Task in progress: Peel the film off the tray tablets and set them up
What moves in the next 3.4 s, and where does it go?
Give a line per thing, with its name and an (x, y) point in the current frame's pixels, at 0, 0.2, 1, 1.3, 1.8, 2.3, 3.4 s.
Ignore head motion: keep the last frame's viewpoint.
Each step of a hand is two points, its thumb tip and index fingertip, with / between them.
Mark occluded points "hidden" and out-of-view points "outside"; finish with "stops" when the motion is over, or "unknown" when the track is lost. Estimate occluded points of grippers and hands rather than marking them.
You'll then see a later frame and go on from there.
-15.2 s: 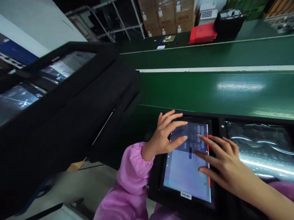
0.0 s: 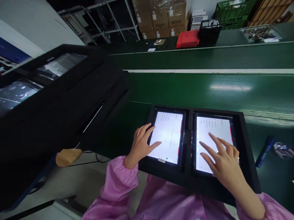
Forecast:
left hand: (159, 139)/(155, 127) (157, 140)/(152, 129) (157, 139)/(152, 128) (157, 139)/(152, 129) (157, 140)/(152, 130) (154, 136)/(152, 129) (163, 124)/(166, 120)
right hand: (204, 151)/(200, 142) (201, 148)/(199, 140) (227, 149)/(222, 144) (225, 150)/(220, 143) (214, 154)/(212, 140) (222, 151)/(219, 141) (221, 144)/(218, 137)

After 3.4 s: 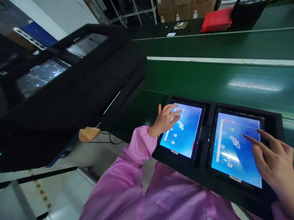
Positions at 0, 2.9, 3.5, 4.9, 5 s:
clear protective film with barcode label: (237, 148) (237, 148) (256, 104) (256, 121) (258, 122)
left hand: (178, 115)/(181, 112) (213, 103)/(212, 98) (178, 100)/(173, 100) (186, 105)/(178, 104) (182, 104)/(178, 103)
right hand: (249, 144)/(243, 136) (273, 193)/(259, 175) (283, 108)/(290, 104) outside/(288, 114) outside/(292, 118)

